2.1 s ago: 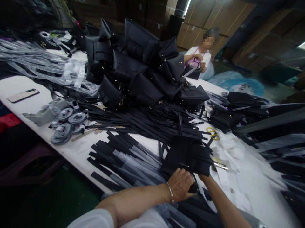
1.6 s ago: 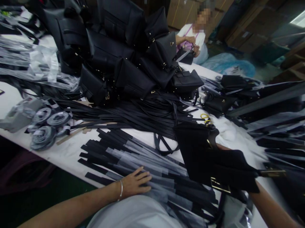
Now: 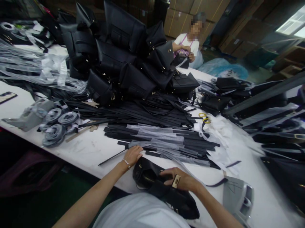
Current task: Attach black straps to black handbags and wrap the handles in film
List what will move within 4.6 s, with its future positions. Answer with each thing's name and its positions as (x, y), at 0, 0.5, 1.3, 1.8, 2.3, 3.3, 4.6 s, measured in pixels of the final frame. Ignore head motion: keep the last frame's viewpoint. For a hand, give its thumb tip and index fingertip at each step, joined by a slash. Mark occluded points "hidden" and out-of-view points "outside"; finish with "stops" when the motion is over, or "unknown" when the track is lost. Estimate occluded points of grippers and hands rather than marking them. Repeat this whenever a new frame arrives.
black handbag with gold buckles: (164, 189) (168, 189) (168, 189) (168, 189) (168, 189) (171, 190) (162, 189)
black strap with clear film: (186, 168) (190, 168) (178, 165) (176, 175) (175, 186) (171, 186) (164, 188)
left hand: (144, 154)/(145, 153) (154, 164)/(155, 165) (139, 150)/(147, 150) (146, 157)/(155, 154) (152, 168)/(157, 171) (146, 183)/(146, 173) (139, 178)/(143, 172)
right hand: (165, 178)/(162, 174) (179, 161)/(178, 164) (188, 163)/(190, 171) (174, 165)/(170, 160) (146, 158)/(149, 162) (151, 180)/(155, 181) (148, 178)/(145, 180)

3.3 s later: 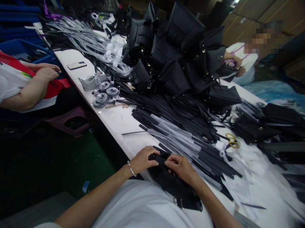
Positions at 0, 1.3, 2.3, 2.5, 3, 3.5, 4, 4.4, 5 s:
black handbag with gold buckles: (174, 184) (167, 178) stops
black strap with clear film: (183, 174) (178, 172) hidden hidden hidden hidden (189, 171) (190, 175) (191, 177)
left hand: (159, 163)/(161, 156) (155, 156)/(159, 153) (158, 166)/(160, 160) (159, 164)/(161, 160) (157, 164)/(156, 163) (159, 165)/(157, 160) stops
right hand: (165, 162)/(167, 166) (163, 159)/(160, 160) (163, 163)/(161, 165) (163, 161)/(161, 164) (164, 160)/(162, 163) (165, 162)/(163, 164) (166, 163)/(164, 164) (166, 164)/(165, 166) (165, 163)/(165, 167)

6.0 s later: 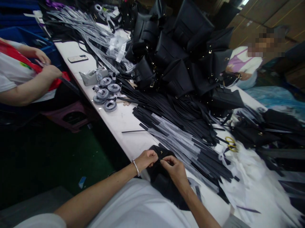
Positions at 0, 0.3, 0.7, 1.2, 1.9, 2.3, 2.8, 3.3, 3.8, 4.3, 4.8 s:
black strap with clear film: (193, 183) (189, 179) (190, 178) (191, 179) (191, 181) (190, 182) (189, 181) (190, 180) (190, 180) (192, 184) (193, 183)
left hand: (160, 159)/(157, 160) (158, 158)/(156, 161) (161, 158)/(158, 162) (156, 159)/(157, 162) (157, 160)/(156, 161) (159, 157)/(156, 156) (154, 156)/(153, 152) (142, 147)/(140, 144) (138, 144)/(137, 141) (156, 162)/(157, 160) (157, 161)/(158, 161)
right hand: (163, 161)/(163, 163) (163, 160)/(163, 163) (164, 160)/(162, 162) (163, 161)/(162, 164) (161, 159)/(162, 162) (159, 160)/(159, 154) (155, 161)/(156, 156) (158, 162)/(158, 156) (160, 163)/(159, 157) (165, 159)/(168, 163) (160, 163)/(165, 169)

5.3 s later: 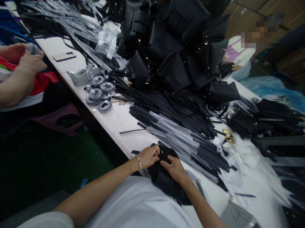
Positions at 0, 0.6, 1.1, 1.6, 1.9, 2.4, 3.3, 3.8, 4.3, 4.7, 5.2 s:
black handbag with gold buckles: (167, 175) (166, 175) (166, 175) (167, 175) (169, 168) (175, 167) (170, 169) (170, 169) (170, 169) (169, 160) (170, 166)
black strap with clear film: (195, 179) (194, 178) (194, 177) (198, 179) (207, 195) (205, 194) outside (214, 223) outside outside outside
left hand: (157, 158)/(160, 155) (158, 157)/(159, 155) (157, 159)/(158, 154) (158, 157)/(161, 154) (161, 148)/(165, 143) (163, 155)/(166, 151) (212, 201)/(204, 195) (197, 168)/(201, 174) (199, 168)/(199, 170) (205, 213)/(205, 201) (195, 212)/(200, 207)
right hand: (162, 161)/(161, 162) (162, 159)/(160, 161) (162, 161)/(161, 161) (164, 160)/(162, 159) (166, 150)/(165, 153) (197, 183)/(193, 175) (206, 185)/(198, 178) outside outside outside outside

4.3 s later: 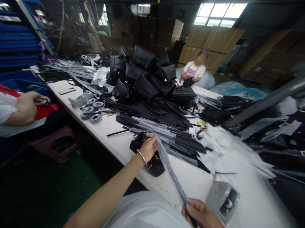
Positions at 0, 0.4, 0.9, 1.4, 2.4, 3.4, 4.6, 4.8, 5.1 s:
black handbag with gold buckles: (148, 155) (148, 150) (148, 153) (144, 156) (144, 156) (162, 148) (156, 148) (157, 148) (163, 153)
black strap with clear film: (168, 166) (184, 133) (191, 154) (178, 148) (178, 151) (206, 160) (178, 149) (182, 153) (196, 156)
left hand: (155, 135)/(157, 137) (170, 174)/(169, 164) (159, 170)/(162, 165) (148, 180)/(148, 170) (147, 155)/(151, 159) (167, 153)/(166, 163) (160, 157)/(165, 158) (168, 161)/(172, 161) (178, 175)/(181, 179)
right hand: (189, 199)/(184, 211) (197, 160)/(188, 156) (173, 194)/(167, 194) (158, 163)/(157, 160) (160, 160)/(160, 159) (175, 154)/(175, 157) (170, 157)/(172, 167) (164, 159)/(168, 152) (219, 155)/(211, 154)

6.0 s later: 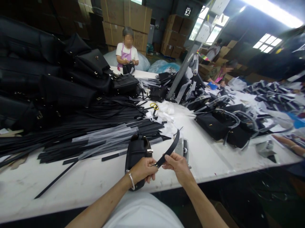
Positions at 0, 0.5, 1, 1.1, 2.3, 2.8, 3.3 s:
black strap with clear film: (172, 148) (175, 151) (165, 152) (166, 151) (164, 155) (172, 156) (154, 154)
left hand: (159, 169)/(158, 169) (155, 166)/(156, 165) (155, 166)/(154, 161) (153, 166)/(152, 160) (155, 164)/(155, 158) (153, 163)/(154, 157) (149, 161)/(150, 152)
right hand: (166, 156)/(164, 158) (180, 148)/(181, 150) (164, 154)/(165, 155) (164, 153)/(166, 154) (157, 163)/(158, 159) (157, 166)/(156, 163) (150, 165)/(149, 163)

